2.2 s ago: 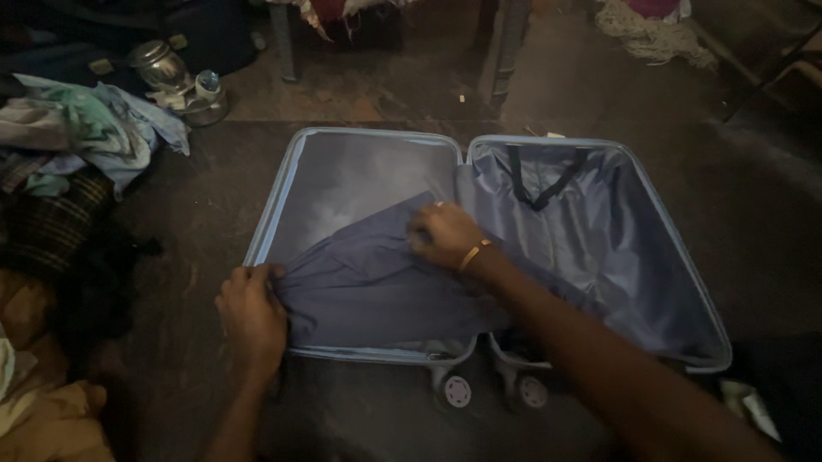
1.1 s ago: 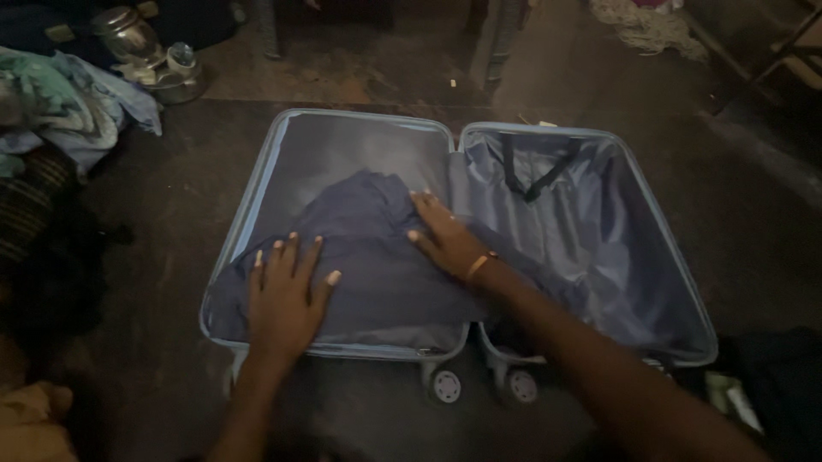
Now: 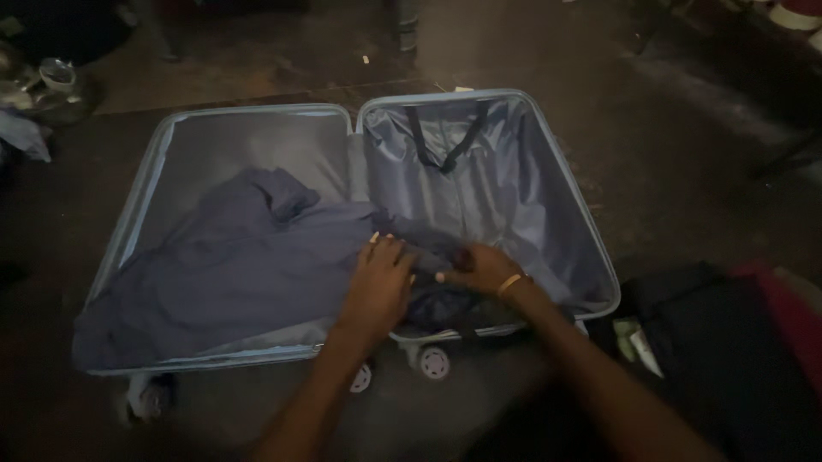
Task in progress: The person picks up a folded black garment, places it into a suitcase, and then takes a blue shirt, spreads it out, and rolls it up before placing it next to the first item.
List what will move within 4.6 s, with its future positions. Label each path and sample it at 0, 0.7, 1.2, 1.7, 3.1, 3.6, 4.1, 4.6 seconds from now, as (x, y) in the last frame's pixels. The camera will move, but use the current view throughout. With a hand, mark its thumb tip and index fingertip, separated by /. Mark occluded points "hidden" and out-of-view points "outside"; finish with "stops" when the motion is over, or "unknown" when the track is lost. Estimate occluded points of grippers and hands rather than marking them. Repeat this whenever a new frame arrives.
dark blue shirt: (285, 267) (298, 267) stops
left hand: (413, 277)/(414, 254) (417, 296)/(415, 250) (428, 292)/(411, 258) (429, 289)/(413, 257) (431, 291)/(416, 260) (430, 287)/(417, 255) (438, 282)/(420, 241) (424, 259)/(417, 249)
right hand: (444, 280)/(466, 269) (500, 242)/(502, 235) (504, 256)/(496, 254) (505, 257)/(502, 257) (487, 266)/(499, 264) (508, 236)/(506, 243) (510, 276)/(519, 255) (510, 296)/(506, 286)

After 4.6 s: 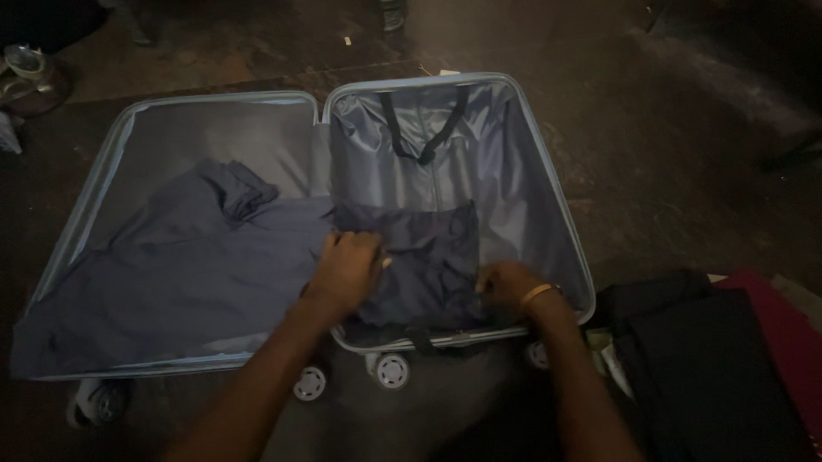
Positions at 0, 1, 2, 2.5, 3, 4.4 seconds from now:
dark blue shirt: (254, 266) (271, 264) (275, 257) (271, 257) (275, 255) (241, 250)
left hand: (386, 261)/(380, 250) (279, 236)/(276, 219) (250, 202)/(235, 168) (168, 210)/(158, 211) (169, 206)/(162, 198) (124, 148)/(134, 148)
right hand: (483, 301)/(481, 289) (504, 266)/(492, 248) (485, 227)/(484, 202) (469, 239)/(487, 226) (511, 217)/(526, 213) (268, 161)/(274, 160)

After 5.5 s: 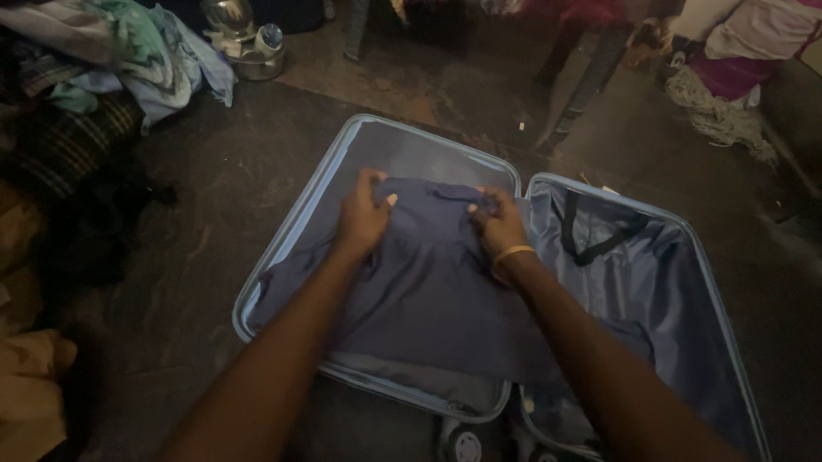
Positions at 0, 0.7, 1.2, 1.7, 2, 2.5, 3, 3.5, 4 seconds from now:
dark blue shirt: (430, 298) (427, 302) (423, 301) (421, 296) (413, 295) (411, 296) (407, 302) (419, 307) (411, 307)
left hand: (391, 198)/(378, 178) (416, 277)/(393, 226) (469, 287)/(462, 272) (493, 308)/(485, 266) (503, 300)/(489, 259) (592, 336)/(586, 319) (606, 348)/(604, 332) (623, 354)/(623, 328) (610, 328)/(594, 319)
right hand: (470, 210)/(475, 193) (459, 251)/(463, 221) (531, 304)/(531, 286) (558, 324)/(559, 315) (599, 338)/(603, 310) (623, 337)/(629, 327) (625, 347)/(631, 334) (629, 361)/(630, 366) (617, 389)/(625, 391)

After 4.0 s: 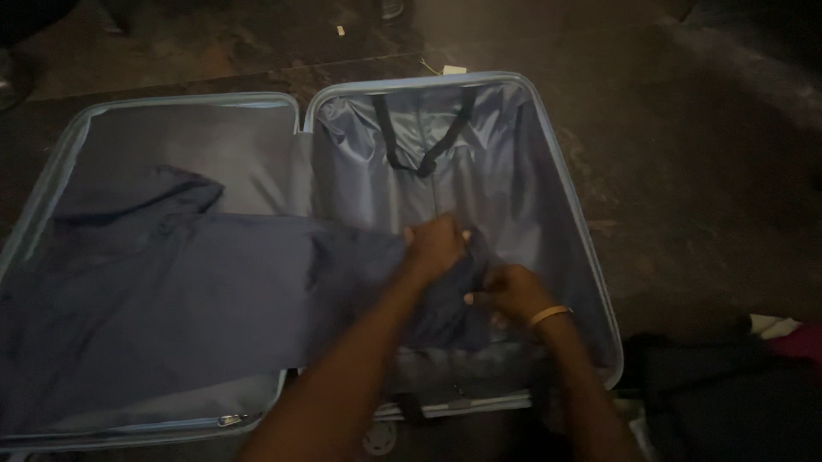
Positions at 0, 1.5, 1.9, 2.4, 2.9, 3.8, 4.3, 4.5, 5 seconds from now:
dark blue shirt: (205, 298) (213, 290) (195, 289) (203, 292) (215, 285) (185, 296) (194, 294) (213, 283) (210, 291)
left hand: (468, 236)/(456, 230) (432, 225)/(442, 214) (424, 220)/(429, 215) (456, 260)/(436, 219) (435, 252)/(434, 244) (275, 221)/(278, 211) (89, 201)/(77, 186) (87, 199)/(87, 189) (82, 217)/(79, 210)
right hand: (471, 303)/(488, 299) (444, 329)/(452, 268) (426, 343)/(428, 279) (432, 353)/(430, 331) (476, 332)/(483, 336) (327, 237)/(329, 228) (218, 184)/(230, 166) (220, 175)/(249, 154) (200, 167)/(214, 147)

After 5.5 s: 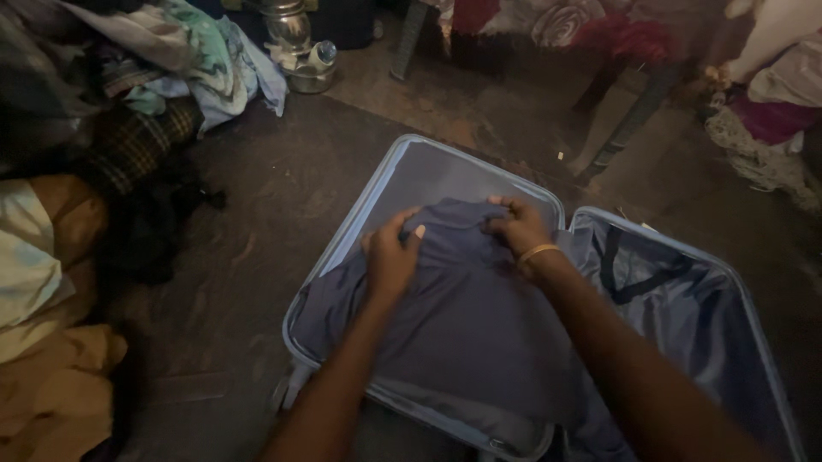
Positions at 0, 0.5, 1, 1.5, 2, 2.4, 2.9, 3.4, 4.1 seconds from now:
dark blue shirt: (456, 321) (457, 332) (461, 336) (472, 344) (474, 337) (472, 338) (479, 342) (487, 347) (470, 343)
left hand: (421, 231)/(416, 212) (423, 255)/(419, 225) (421, 283)/(435, 253) (431, 339)/(432, 300) (466, 309)/(452, 258) (457, 332)/(423, 248) (468, 311)/(467, 273) (452, 315)/(454, 275) (604, 393)/(604, 361)
right hand: (486, 227)/(488, 200) (497, 258)/(488, 231) (477, 329)/(496, 261) (470, 344)/(470, 306) (467, 338)/(487, 295) (494, 321)/(510, 276) (496, 346)/(516, 302) (556, 383)/(565, 338) (643, 411)/(641, 389)

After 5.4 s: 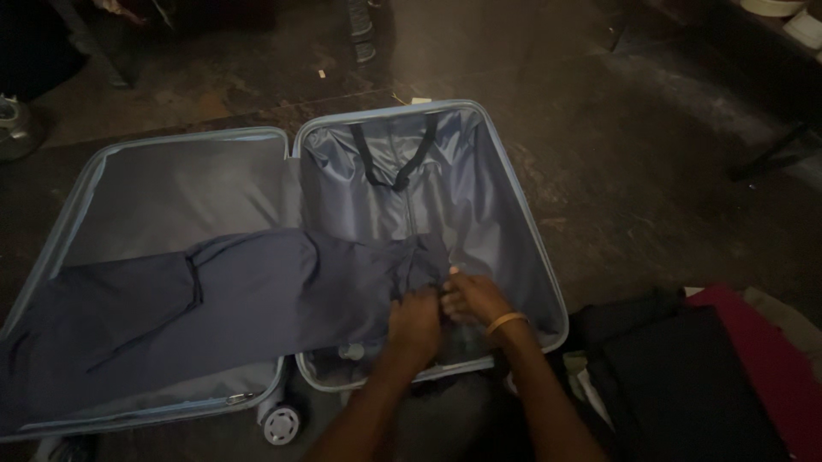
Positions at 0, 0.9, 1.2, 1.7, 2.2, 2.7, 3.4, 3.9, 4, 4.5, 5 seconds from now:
dark blue shirt: (225, 305) (216, 306) (213, 306) (212, 309) (208, 312) (210, 312) (202, 313) (197, 314) (197, 316) (195, 313) (190, 315)
left hand: (437, 325)/(434, 301) (413, 264)/(414, 269) (415, 255)/(408, 259) (393, 242)/(383, 239) (364, 254)/(352, 224) (399, 263)/(393, 250) (367, 266)/(361, 243) (345, 264)/(347, 228) (346, 259)/(343, 225) (332, 258)/(331, 224) (383, 241)/(361, 223)
right hand: (453, 270)/(445, 290) (423, 294)/(424, 262) (403, 324)/(382, 292) (392, 332)/(371, 298) (400, 300)/(390, 289) (397, 326)/(409, 331) (385, 323)/(400, 317) (371, 289)/(377, 278) (372, 294)/(383, 276) (344, 309)/(348, 306) (347, 315)/(350, 301)

